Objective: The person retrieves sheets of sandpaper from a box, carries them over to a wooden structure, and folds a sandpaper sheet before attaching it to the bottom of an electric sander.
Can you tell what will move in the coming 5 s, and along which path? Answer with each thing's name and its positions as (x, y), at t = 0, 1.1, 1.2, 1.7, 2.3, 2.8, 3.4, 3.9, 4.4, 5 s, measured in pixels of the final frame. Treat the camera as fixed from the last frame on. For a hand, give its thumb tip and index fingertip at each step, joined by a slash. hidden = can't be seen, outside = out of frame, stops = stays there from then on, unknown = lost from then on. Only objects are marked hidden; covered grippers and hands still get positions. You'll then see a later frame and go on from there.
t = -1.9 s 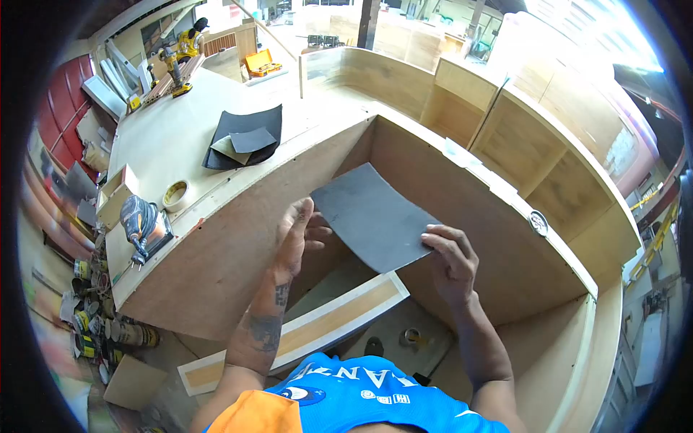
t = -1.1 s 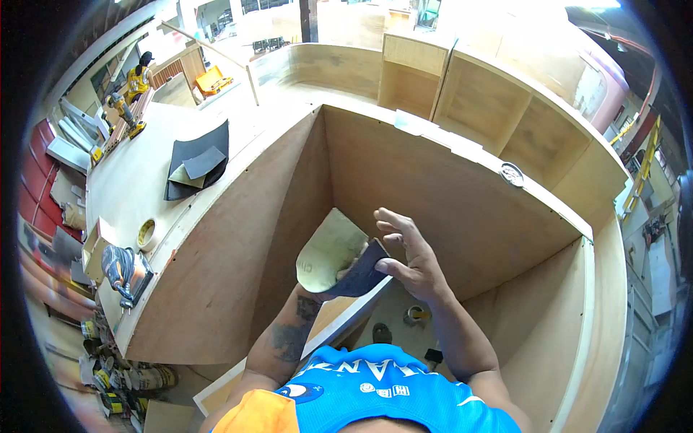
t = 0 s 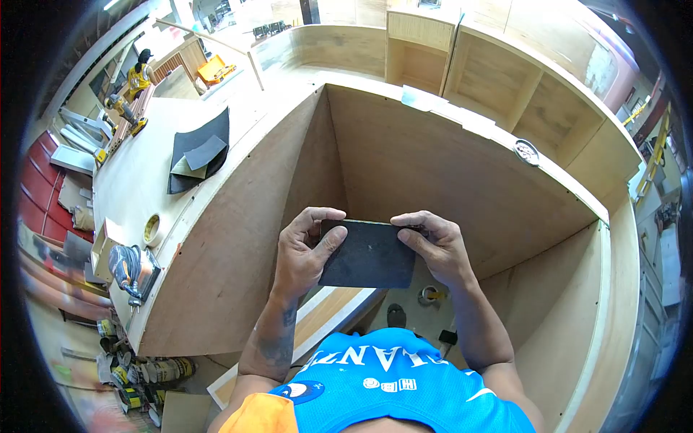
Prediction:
dark grey sandpaper sheet: (368, 255) (378, 270) (379, 270) (383, 277) (369, 238) (374, 235) (373, 227) (367, 218) (356, 197) (306, 225)
left hand: (345, 228)/(343, 213) (370, 248)/(370, 251) (371, 249)/(370, 253) (373, 251)/(370, 259) (344, 219)/(353, 233) (350, 215)/(356, 233) (349, 209)/(351, 230) (345, 200)/(339, 224) (333, 184)/(325, 213) (300, 233)/(297, 223)
right hand: (402, 232)/(396, 221) (386, 230)/(385, 227) (385, 227)/(385, 225) (389, 226)/(388, 222) (383, 235)/(378, 234) (400, 221)/(400, 239) (381, 251)/(393, 271) (379, 248)/(388, 267) (377, 231)/(387, 243) (411, 101)/(417, 99)

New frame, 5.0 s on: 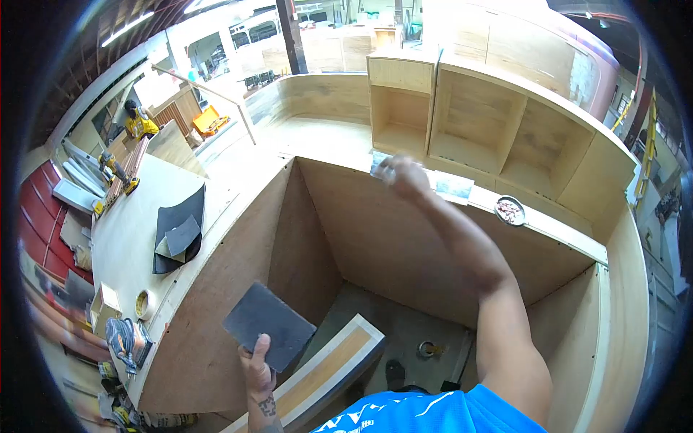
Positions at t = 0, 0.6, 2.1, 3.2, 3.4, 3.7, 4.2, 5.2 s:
dark grey sandpaper sheet: (270, 325) (219, 321) (308, 328) (275, 352) (277, 351) (310, 354) (374, 321) (427, 329)
half sheet of sandpaper with pale green backing: hidden hidden hidden hidden hidden (308, 343) (353, 310) (420, 309)
small worn blue-grey sandpaper piece: (382, 165) (326, 244) (371, 288) (405, 170) (379, 170) hidden hidden hidden
left hand: (263, 335)/(262, 321) (204, 327)/(215, 319) (308, 344)/(322, 348) (276, 361)/(281, 359) (277, 359)/(284, 356) (308, 367)/(314, 363) (311, 402)/(279, 367) (277, 361)/(262, 323)
right hand: (374, 179)/(382, 173) (335, 233)/(335, 229) (374, 269)/(374, 285) (406, 148)/(416, 145) (353, 176)/(356, 169) (309, 351)/(308, 337) (372, 312)/(370, 306) (435, 323)/(438, 317)

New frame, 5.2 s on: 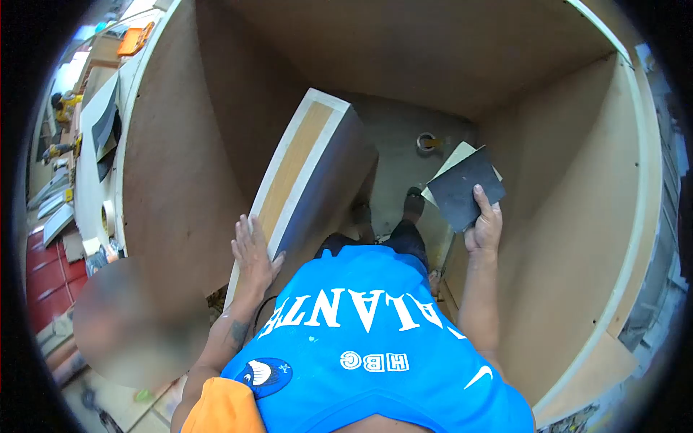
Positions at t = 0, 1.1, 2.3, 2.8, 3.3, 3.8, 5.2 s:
dark grey sandpaper sheet: (466, 189) (363, 238) (267, 235) (197, 269) (155, 352) (150, 357) (124, 350)
half sheet of sandpaper with pale green backing: (456, 162) (341, 192) (117, 175) stops
orange and grey corded electric sander: (103, 258) (103, 258) (119, 277) (112, 283) (106, 329) (101, 334) (81, 320)
left hand: (284, 253)/(253, 215) (308, 299)/(303, 262) (99, 284)/(97, 291) (102, 305)/(92, 306) (111, 367)/(107, 372) (108, 372)/(102, 382) (97, 372)/(84, 376)
right hand: (477, 185)/(477, 173) (374, 223)/(366, 204) (267, 222)/(263, 213) (177, 250)/(174, 255) (125, 360)/(126, 344) (108, 353)/(112, 340) (87, 345)/(95, 338)

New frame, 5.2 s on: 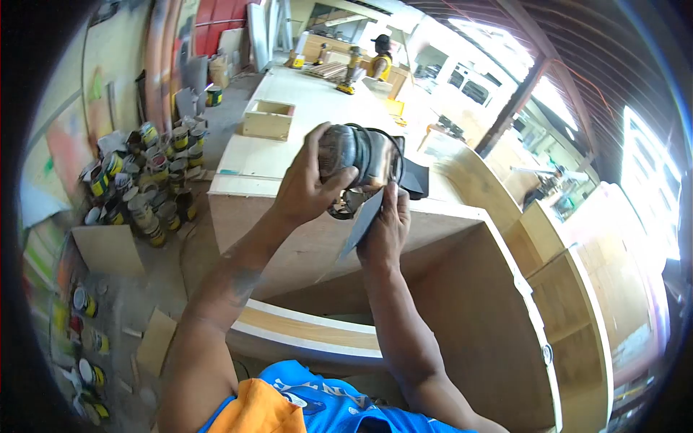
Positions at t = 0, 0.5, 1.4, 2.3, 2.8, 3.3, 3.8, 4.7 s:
dark grey sandpaper sheet: (364, 223) (425, 237) (515, 231) (421, 348) (477, 374) (513, 176) (571, 208) (585, 234)
orange and grey corded electric sander: (358, 158) (392, 163) (348, 186) (473, 281) (474, 224) (344, 174) (228, 124) (166, 151)
left hand: (350, 168)/(325, 123) (380, 174)/(355, 128) (315, 177)/(315, 140) (458, 299)/(446, 259) (465, 234)/(433, 162) (295, 161)/(279, 110) (207, 131)/(194, 79) (151, 164)/(127, 123)
right hand: (382, 183)/(372, 189) (456, 190)/(443, 189) (516, 193)/(514, 191) (411, 313)/(406, 273) (473, 338)/(471, 328) (530, 119)/(524, 124) (579, 165)/(572, 155) (615, 215)/(615, 207)

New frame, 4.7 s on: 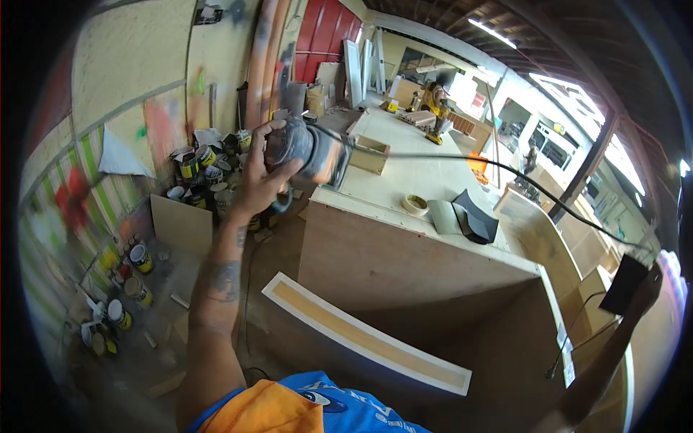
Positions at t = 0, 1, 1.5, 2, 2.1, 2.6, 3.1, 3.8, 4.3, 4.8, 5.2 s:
dark grey sandpaper sheet: (625, 286) (470, 309) (432, 315) (544, 224) (522, 252) (553, 304) (534, 364) (454, 386) (471, 332) (457, 365) (459, 410)
orange and grey corded electric sander: (310, 152) (454, 208) (456, 164) (404, 202) (390, 173) (376, 158) (376, 172) (365, 159) (402, 192) (503, 296) (510, 353)
left hand: (297, 156)/(281, 123) (433, 201)/(431, 138) (423, 153)/(406, 107) (380, 183)/(384, 134) (357, 145)/(366, 118) (381, 154)/(375, 132) (384, 170)/(382, 148) (342, 148)/(354, 149) (393, 183)/(391, 161) (488, 318)/(503, 295) (494, 384)/(510, 392)
right hand: (652, 265)/(653, 258) (462, 259)/(453, 256) (423, 271)/(424, 266) (559, 179)/(561, 183) (515, 217)/(521, 214) (560, 277)/(563, 273) (542, 330)/(550, 329) (436, 360)/(440, 359) (474, 296)/(474, 299) (491, 332)/(497, 316) (511, 375)/(500, 365)

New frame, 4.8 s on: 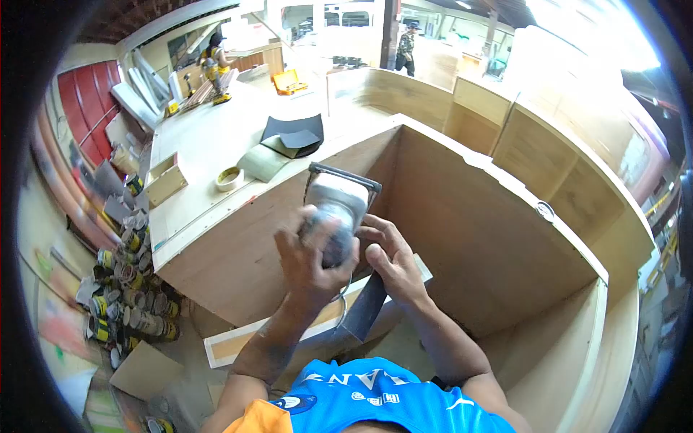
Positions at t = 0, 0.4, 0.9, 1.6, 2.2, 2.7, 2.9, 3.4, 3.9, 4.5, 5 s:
dark grey sandpaper sheet: (365, 306) (421, 326) (450, 352) (421, 357) (410, 347) (404, 349) (405, 353) (398, 354) (415, 341) (423, 340) (422, 340)
orange and grey corded electric sander: (337, 211) (414, 241) (446, 296) (376, 328) (359, 330) (357, 334) (357, 331) (351, 330) (359, 335) (372, 333) (375, 332)
left hand: (347, 241)/(330, 216) (425, 285)/(448, 285) (443, 306)/(432, 271) (368, 335)/(345, 313) (351, 336)/(324, 321) (347, 339)/(328, 336) (349, 339)/(338, 337) (325, 333)/(328, 317) (323, 324)/(346, 320) (341, 321)/(357, 312) (342, 326)/(359, 314)
right hand: (363, 251)/(364, 220) (439, 254)/(419, 253) (465, 296)/(447, 280) (386, 331)/(393, 305) (374, 323)/(373, 300) (371, 327)/(378, 315) (373, 328)/(369, 315) (375, 319)/(377, 329) (390, 304)/(386, 316) (390, 307)/(378, 303) (386, 311)/(375, 304)

